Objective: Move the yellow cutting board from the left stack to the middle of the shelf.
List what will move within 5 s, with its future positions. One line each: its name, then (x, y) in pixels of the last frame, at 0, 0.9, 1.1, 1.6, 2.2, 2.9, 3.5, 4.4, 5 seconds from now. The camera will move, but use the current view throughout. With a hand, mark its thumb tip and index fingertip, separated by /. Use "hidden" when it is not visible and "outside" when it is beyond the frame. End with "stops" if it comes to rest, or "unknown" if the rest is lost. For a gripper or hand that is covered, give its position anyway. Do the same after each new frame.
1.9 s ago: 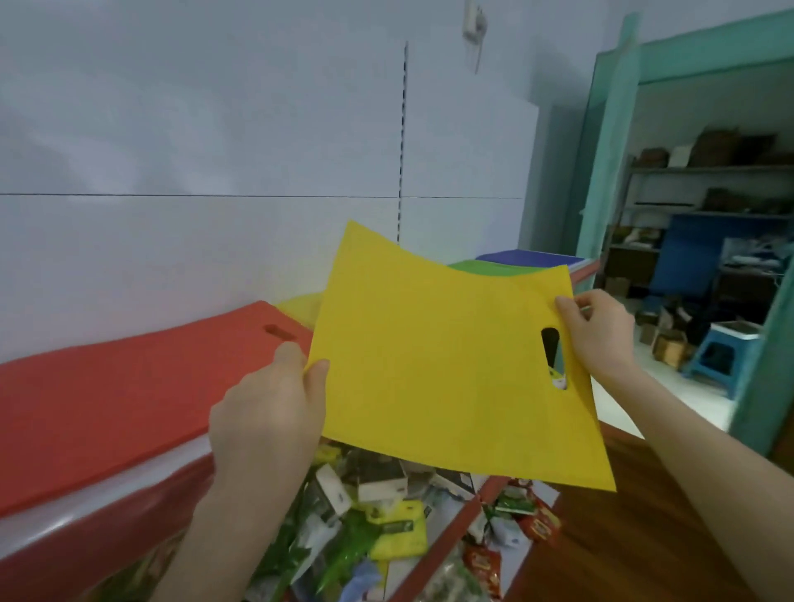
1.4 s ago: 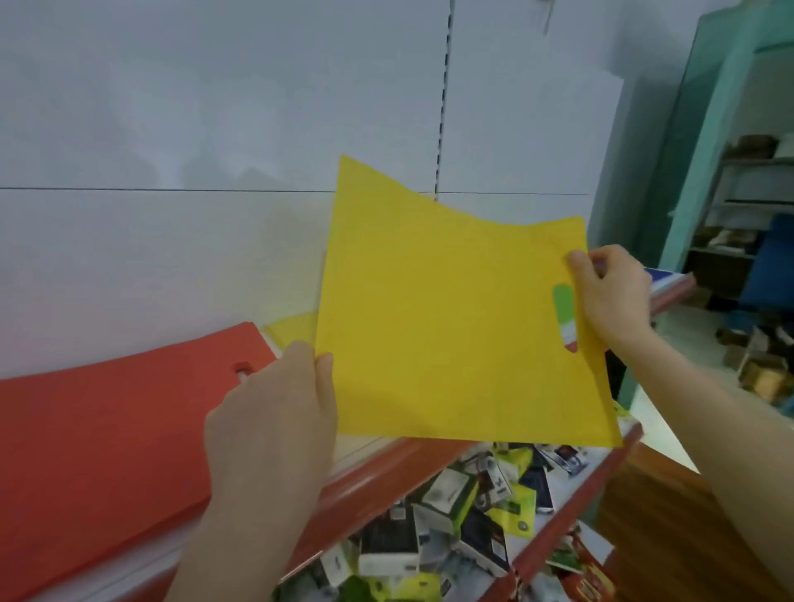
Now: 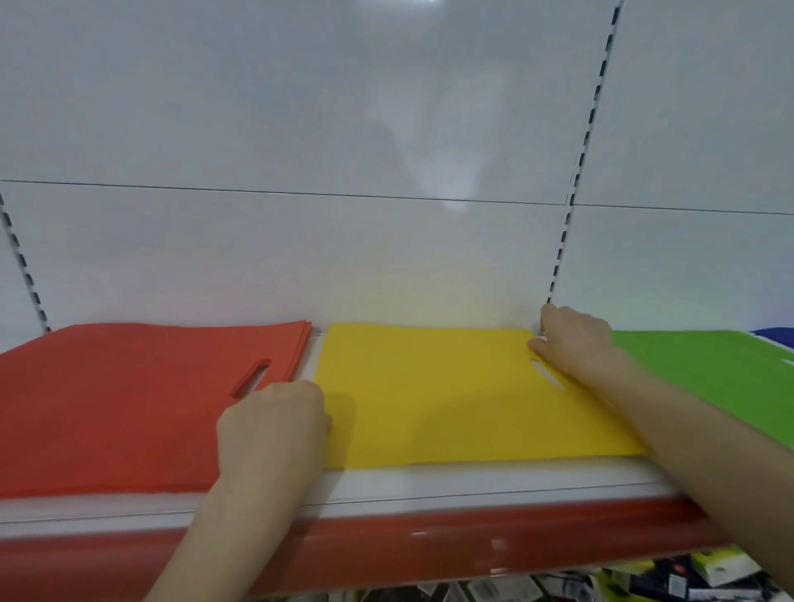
yellow flat bag with handle slot: (453, 393) (190, 382) stops
left hand: (330, 395)/(309, 388) outside outside unknown
right hand: (535, 332)/(549, 323) (80, 305)/(115, 318) outside outside outside outside outside outside outside

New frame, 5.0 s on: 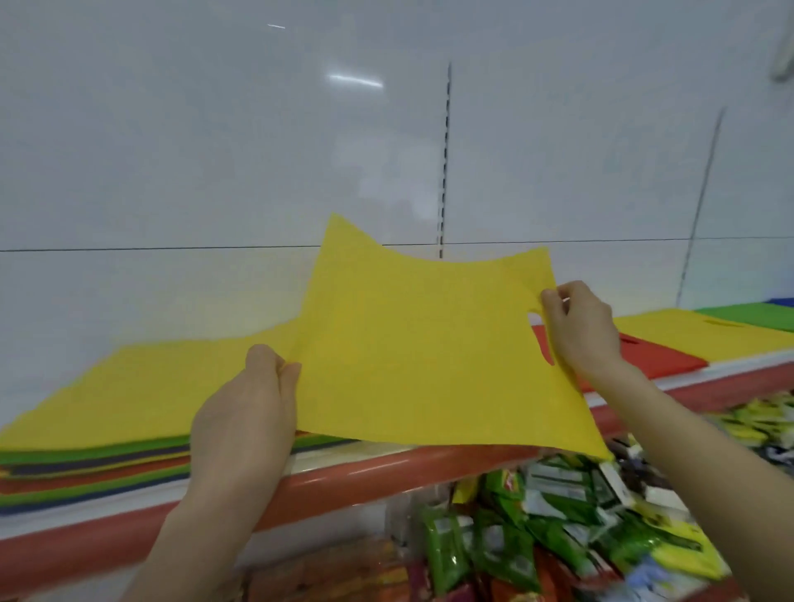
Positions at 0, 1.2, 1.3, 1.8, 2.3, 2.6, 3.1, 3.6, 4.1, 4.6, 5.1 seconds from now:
yellow flat bag with handle slot: (434, 350) (770, 331) (755, 325) (674, 303) (645, 349) (634, 354) (622, 353) stops
left hand: (293, 353)/(274, 372) (714, 323)/(709, 326) (700, 321)/(693, 324) (679, 303)/(673, 310) (663, 339)/(649, 340) (658, 344)/(644, 343) (670, 356)/(672, 347) (692, 330)/(672, 352) (560, 407)/(533, 441) (285, 442)/(277, 489) (148, 428)/(140, 415)
right hand: (550, 286)/(553, 294) outside outside (762, 247)/(757, 253) (705, 291)/(710, 302) (691, 310)/(692, 314) (701, 283)/(701, 290) (653, 279)/(652, 292) (489, 311)/(513, 329) (307, 296)/(307, 304) (280, 288)/(288, 292)

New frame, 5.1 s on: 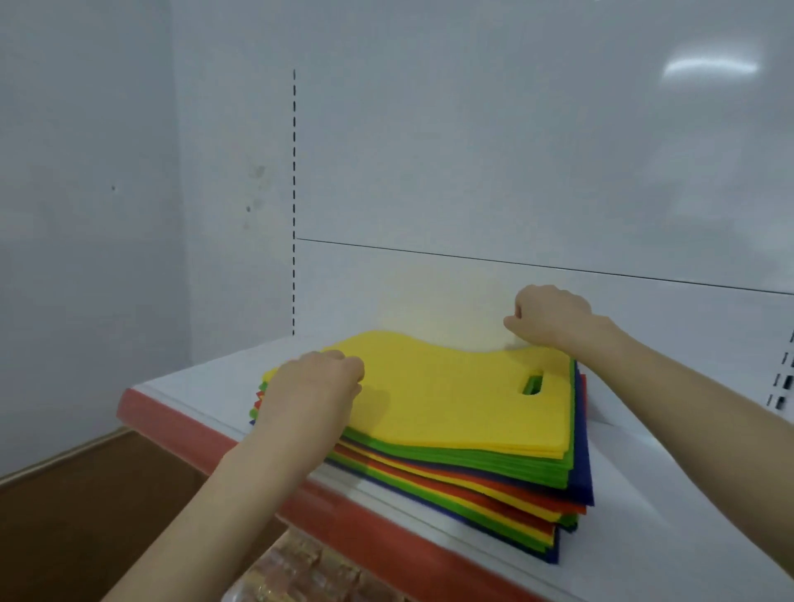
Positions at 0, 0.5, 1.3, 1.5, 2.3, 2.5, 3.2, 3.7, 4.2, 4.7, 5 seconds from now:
yellow flat bag with handle slot: (440, 391) (445, 392) (403, 368) (423, 363) hidden hidden hidden hidden hidden hidden hidden
left hand: (349, 411)/(346, 397) (349, 372)/(316, 358) (270, 335)/(259, 346) (283, 330)/(267, 344) outside unknown
right hand: (512, 311)/(521, 317) (535, 342)/(566, 347) (542, 276)/(551, 291) (609, 283)/(612, 303) unknown

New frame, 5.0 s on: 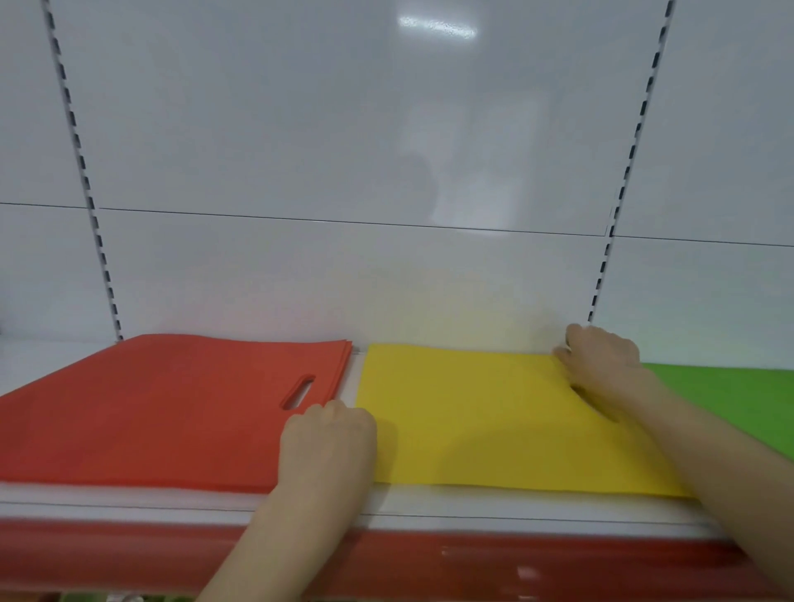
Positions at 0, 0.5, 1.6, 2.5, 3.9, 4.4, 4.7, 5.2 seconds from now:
yellow flat bag with handle slot: (494, 420) (453, 417) stops
left hand: (362, 420)/(356, 412) (285, 411)/(264, 440) outside outside outside outside outside outside
right hand: (559, 338)/(574, 340) (399, 303)/(409, 324) outside outside outside outside outside unknown

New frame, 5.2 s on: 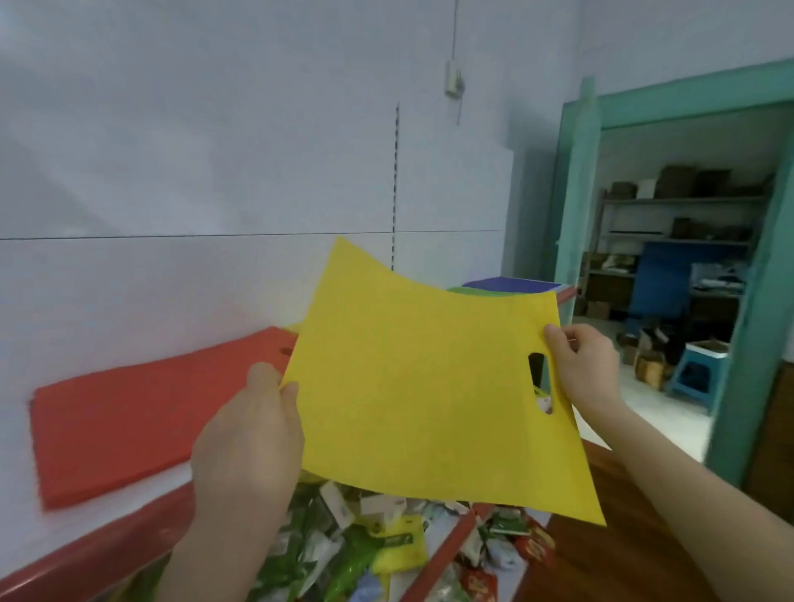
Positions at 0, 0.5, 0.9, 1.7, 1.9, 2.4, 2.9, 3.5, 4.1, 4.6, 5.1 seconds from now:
yellow flat bag with handle slot: (434, 391) (439, 326) (405, 305) (383, 338) (381, 340) (369, 334) stops
left hand: (287, 367)/(274, 384) (361, 332)/(356, 339) (353, 332)/(352, 335) (340, 347)/(330, 351) (340, 350)/(328, 352) (348, 349)/(344, 351) (366, 344)/(350, 372) unknown
right hand: (550, 321)/(547, 338) (513, 283)/(511, 291) (453, 259)/(454, 266) (398, 288)/(401, 293) (397, 298)/(403, 300) (402, 269)/(404, 278) (342, 288)/(349, 301) outside unknown

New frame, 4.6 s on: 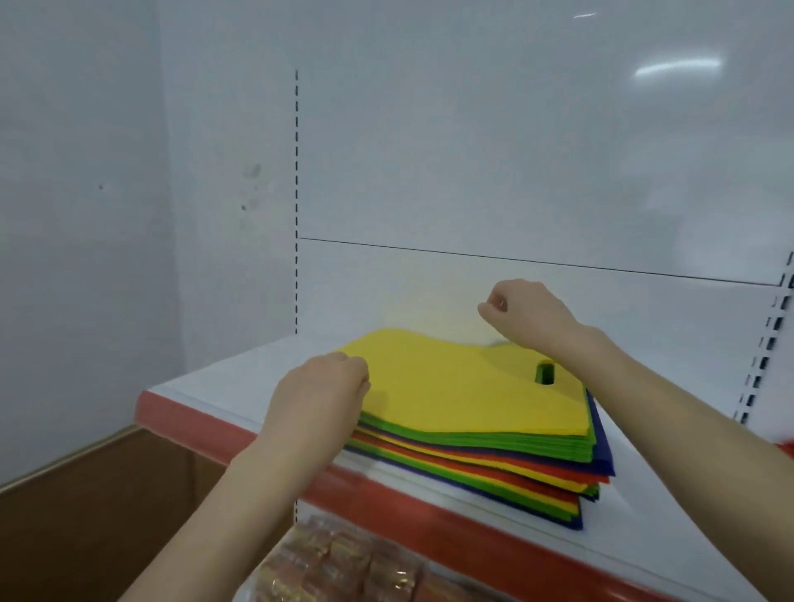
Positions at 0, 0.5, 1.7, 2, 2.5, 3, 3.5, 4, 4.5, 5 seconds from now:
yellow flat bag with handle slot: (453, 385) (454, 381) (456, 364) (671, 431) hidden hidden hidden outside outside outside
left hand: (366, 361)/(362, 365) (343, 379)/(329, 370) (338, 321)/(323, 344) (494, 343)/(463, 371) outside unknown
right hand: (485, 299)/(491, 310) (555, 337)/(583, 356) (634, 302)/(641, 320) outside unknown

